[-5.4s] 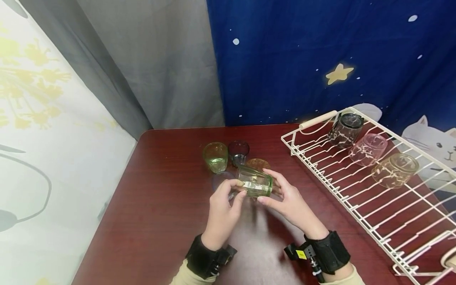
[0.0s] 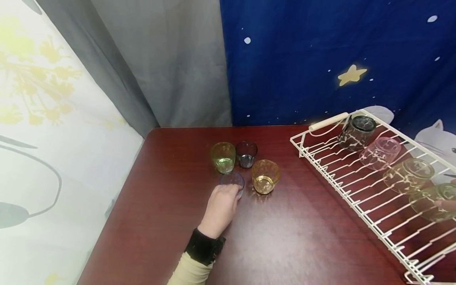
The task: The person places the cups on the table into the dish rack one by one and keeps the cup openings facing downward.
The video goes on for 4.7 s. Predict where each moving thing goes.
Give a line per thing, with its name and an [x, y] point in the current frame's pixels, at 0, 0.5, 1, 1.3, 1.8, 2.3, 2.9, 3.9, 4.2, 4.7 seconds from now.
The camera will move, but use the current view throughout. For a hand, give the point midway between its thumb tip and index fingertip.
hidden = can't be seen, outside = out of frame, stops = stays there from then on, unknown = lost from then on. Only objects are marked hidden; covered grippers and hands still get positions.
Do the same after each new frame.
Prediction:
blue glass cup: [233, 184] [233, 184] [230, 183] [232, 185] [237, 183] [252, 179] [268, 182] [275, 172] [291, 153] [319, 133]
left hand: [244, 191] [243, 192] [240, 189] [240, 189] [237, 183] [245, 182] [257, 187] [259, 182] [255, 178] [239, 165]

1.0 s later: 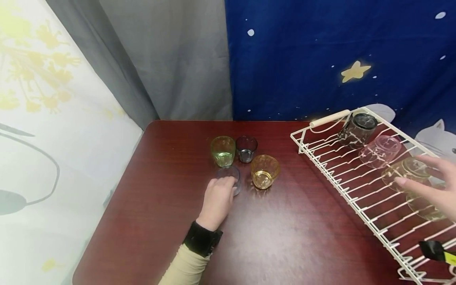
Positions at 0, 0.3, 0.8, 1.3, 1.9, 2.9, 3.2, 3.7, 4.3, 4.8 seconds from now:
blue glass cup: [229, 178] [231, 180] [236, 178] [252, 174] [268, 178] [275, 168] [291, 150] [320, 130] [327, 133] [321, 139]
left hand: [239, 184] [239, 184] [236, 178] [244, 177] [256, 183] [258, 177] [254, 173] [238, 160] [234, 158] [233, 157]

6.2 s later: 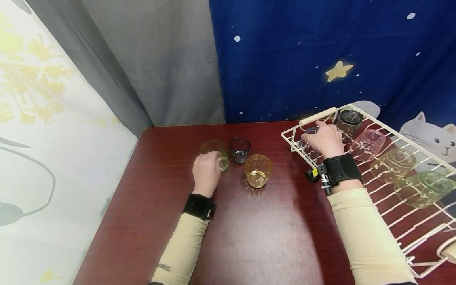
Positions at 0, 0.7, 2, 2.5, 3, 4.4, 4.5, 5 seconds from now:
green glass cup: [216, 154] [221, 146] [248, 154] [249, 152] [261, 144] [340, 142] [340, 144] [332, 149]
left hand: [223, 156] [221, 148] [238, 159] [241, 157] [246, 159] [266, 175] [267, 176] [264, 181]
right hand: [314, 128] [289, 127] [264, 155] [267, 152] [278, 141] [349, 133] [349, 135] [341, 142]

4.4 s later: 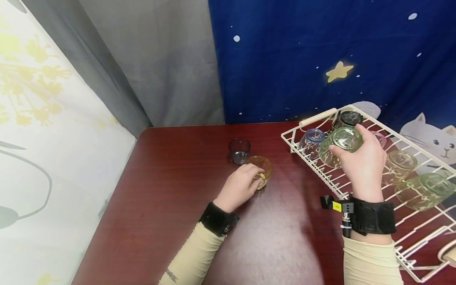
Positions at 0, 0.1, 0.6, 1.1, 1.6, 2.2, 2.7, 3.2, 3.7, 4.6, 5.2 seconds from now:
green glass cup: [340, 145] [340, 147] [332, 151] [329, 154] [330, 154] [337, 158] stops
amber glass cup: [260, 171] [260, 171] [260, 171] [260, 171] [260, 171] [256, 169] [252, 158] [261, 160] [263, 161] [277, 153] [326, 148]
left hand: [266, 176] [266, 177] [263, 182] [262, 181] [262, 181] [257, 177] [254, 164] [253, 164] [254, 165] [259, 161] [250, 158]
right hand: [349, 135] [349, 136] [342, 144] [339, 147] [342, 147] [319, 137] [288, 149] [278, 156] [277, 161] [293, 146] [337, 140]

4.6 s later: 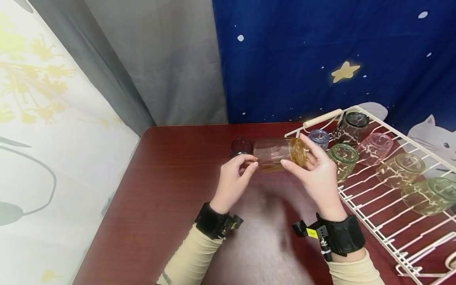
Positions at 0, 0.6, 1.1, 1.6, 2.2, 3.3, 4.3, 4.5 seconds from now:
amber glass cup: [279, 154] [330, 151] [373, 163] [375, 178] [366, 185] [365, 185] [368, 187] [368, 187]
dark purple glass cup: [242, 148] [242, 148] [242, 148] [242, 148] [242, 148] [242, 151] [258, 149] [262, 153]
left hand: [261, 162] [253, 158] [248, 155] [249, 155] [249, 155] [249, 155] [253, 150] [254, 154]
right hand: [296, 147] [341, 142] [384, 151] [388, 165] [375, 173] [373, 170] [307, 155] [295, 157]

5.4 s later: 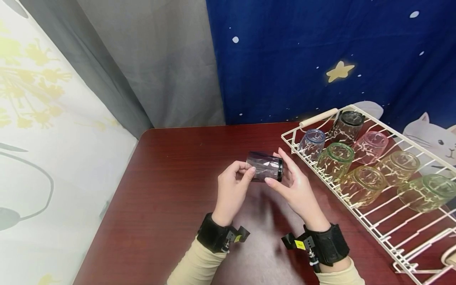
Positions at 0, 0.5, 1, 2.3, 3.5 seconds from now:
dark purple glass cup: [265, 168] [265, 168] [291, 158] [420, 205] [389, 217]
left hand: [257, 169] [257, 169] [258, 167] [241, 184] [239, 186]
right hand: [277, 163] [277, 163] [303, 152] [440, 194] [399, 205]

